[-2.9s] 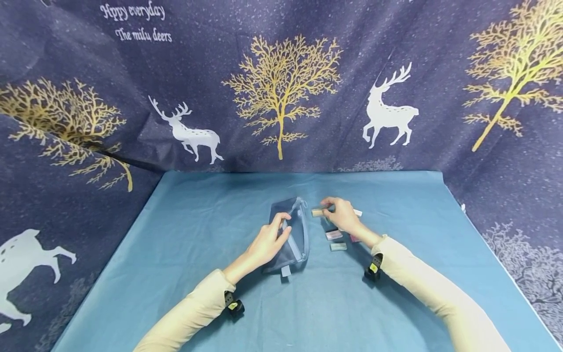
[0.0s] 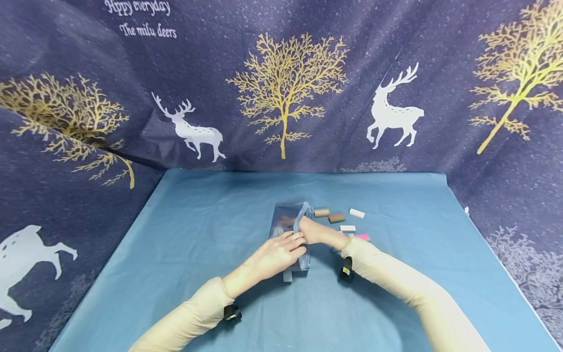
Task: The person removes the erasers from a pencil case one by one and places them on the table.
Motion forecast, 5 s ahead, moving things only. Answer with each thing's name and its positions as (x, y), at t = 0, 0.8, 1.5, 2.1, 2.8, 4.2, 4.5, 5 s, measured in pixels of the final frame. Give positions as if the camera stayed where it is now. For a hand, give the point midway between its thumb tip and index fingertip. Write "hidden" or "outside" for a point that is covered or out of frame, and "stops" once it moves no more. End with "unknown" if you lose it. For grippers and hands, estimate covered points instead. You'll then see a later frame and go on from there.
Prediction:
white eraser: hidden (297, 234) (301, 240) (302, 235) (309, 230) (318, 224) (320, 222) (329, 214)
left hand: (300, 253) (295, 249) (287, 231) stops
right hand: (289, 237) (296, 239) (298, 241) (301, 238) (308, 232) (318, 226) (320, 223) (328, 216)

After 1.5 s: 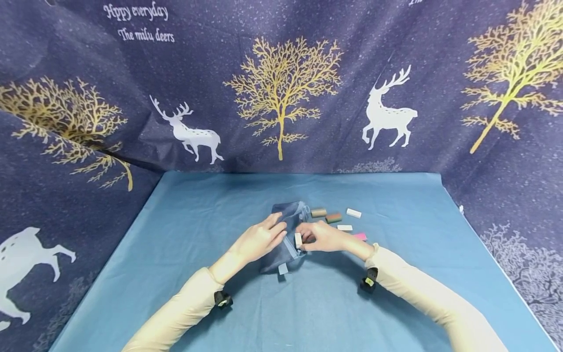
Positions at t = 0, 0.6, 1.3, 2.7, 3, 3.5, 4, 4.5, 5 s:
white eraser: (298, 240) (300, 235) (306, 230) (315, 224) (317, 222) (326, 214) (328, 216) (335, 214) (344, 213)
right hand: (296, 241) (298, 238) (305, 232) (315, 226) (317, 223) (325, 216) (326, 218) (334, 216) (343, 215)

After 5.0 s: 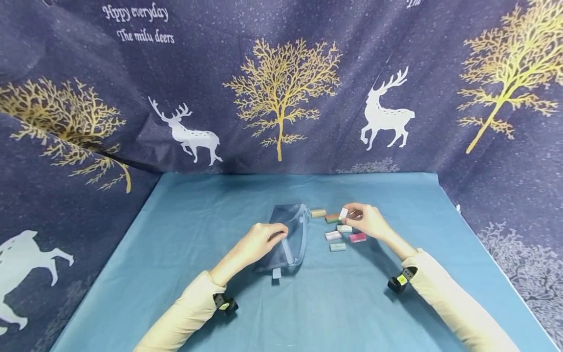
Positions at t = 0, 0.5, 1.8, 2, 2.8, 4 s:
white eraser: (343, 213) (350, 211) (364, 211) (365, 212) hidden (367, 213)
right hand: (343, 215) (349, 212) (365, 210) (366, 210) (353, 209) (300, 229)

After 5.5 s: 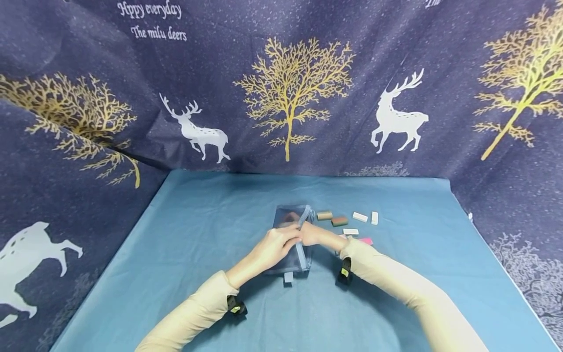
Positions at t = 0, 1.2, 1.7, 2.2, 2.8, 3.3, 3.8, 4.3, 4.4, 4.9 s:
pale greenish-white eraser: hidden hidden (312, 235) (324, 232) (331, 232) (336, 233) (344, 234) (348, 234) (349, 234) (356, 235)
right hand: (286, 238) (300, 239) (309, 238) (322, 232) (330, 233) (335, 233) (341, 234) (346, 233) (348, 233) (353, 234)

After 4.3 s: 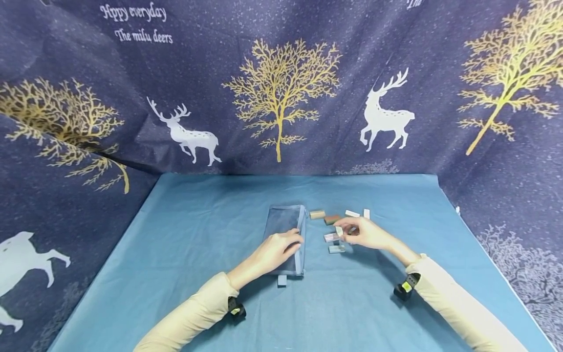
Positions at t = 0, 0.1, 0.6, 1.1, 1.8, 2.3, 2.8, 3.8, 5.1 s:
pale greenish-white eraser: (340, 232) (341, 231) (347, 233) (350, 233) (355, 236) (358, 238) (363, 240) (375, 250) hidden

